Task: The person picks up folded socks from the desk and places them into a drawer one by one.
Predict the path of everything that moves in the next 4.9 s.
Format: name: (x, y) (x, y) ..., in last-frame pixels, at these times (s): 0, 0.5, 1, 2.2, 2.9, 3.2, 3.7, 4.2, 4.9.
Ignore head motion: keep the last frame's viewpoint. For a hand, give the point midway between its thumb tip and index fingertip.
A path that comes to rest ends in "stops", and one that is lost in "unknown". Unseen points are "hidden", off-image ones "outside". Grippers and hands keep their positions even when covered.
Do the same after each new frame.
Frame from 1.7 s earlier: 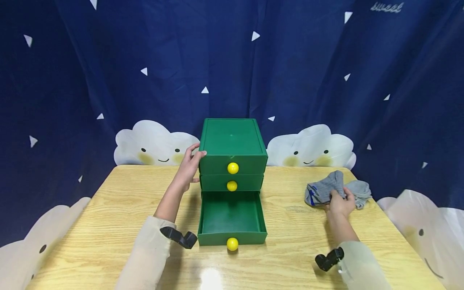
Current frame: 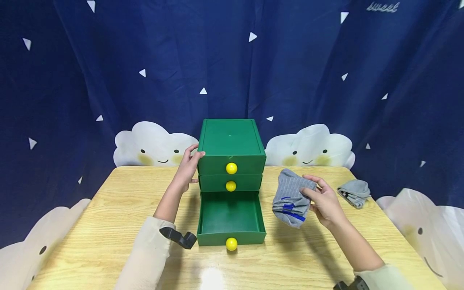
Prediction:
dark gray socks with blue stripes: (291, 198) (275, 208) (253, 215) (223, 212) (220, 210) stops
right hand: (303, 183) (282, 191) (260, 198) (232, 200) (230, 199) (229, 199) (232, 197) (237, 198) (254, 194)

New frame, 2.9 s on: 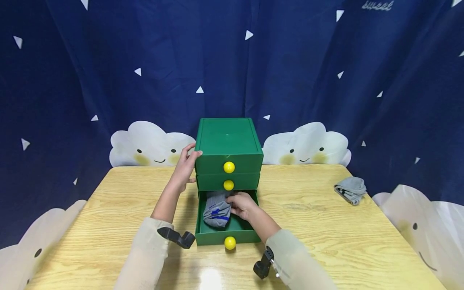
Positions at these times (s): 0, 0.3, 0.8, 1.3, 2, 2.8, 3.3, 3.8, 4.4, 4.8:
right hand: (228, 198) (226, 198) (230, 196) (235, 197) (252, 192) (323, 181) (368, 190) (367, 192) (356, 192) (352, 195)

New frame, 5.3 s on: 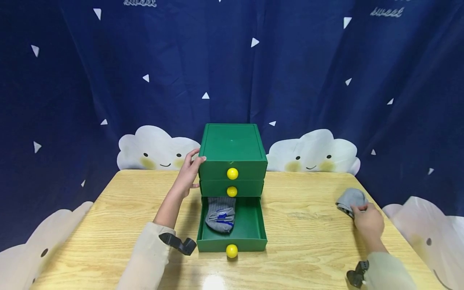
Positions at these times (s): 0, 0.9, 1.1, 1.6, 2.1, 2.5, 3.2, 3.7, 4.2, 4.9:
light gray socks with black marks: (352, 201) (343, 201) (338, 198) (323, 195) (300, 200) (283, 203) (256, 212) (246, 215) (239, 215) (239, 216)
right hand: (359, 207) (354, 199) (348, 194) (332, 191) (311, 194) (294, 197) (266, 204) (254, 207) (248, 207) (250, 208)

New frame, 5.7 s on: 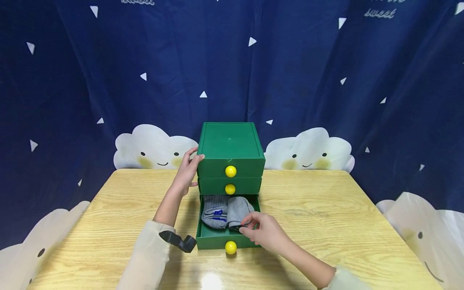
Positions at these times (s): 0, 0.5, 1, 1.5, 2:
green drawer with yellow knob: (231, 225) (230, 223) (230, 216) (230, 207) (230, 200)
right hand: (242, 228) (231, 248) (231, 236) (232, 219) (231, 208)

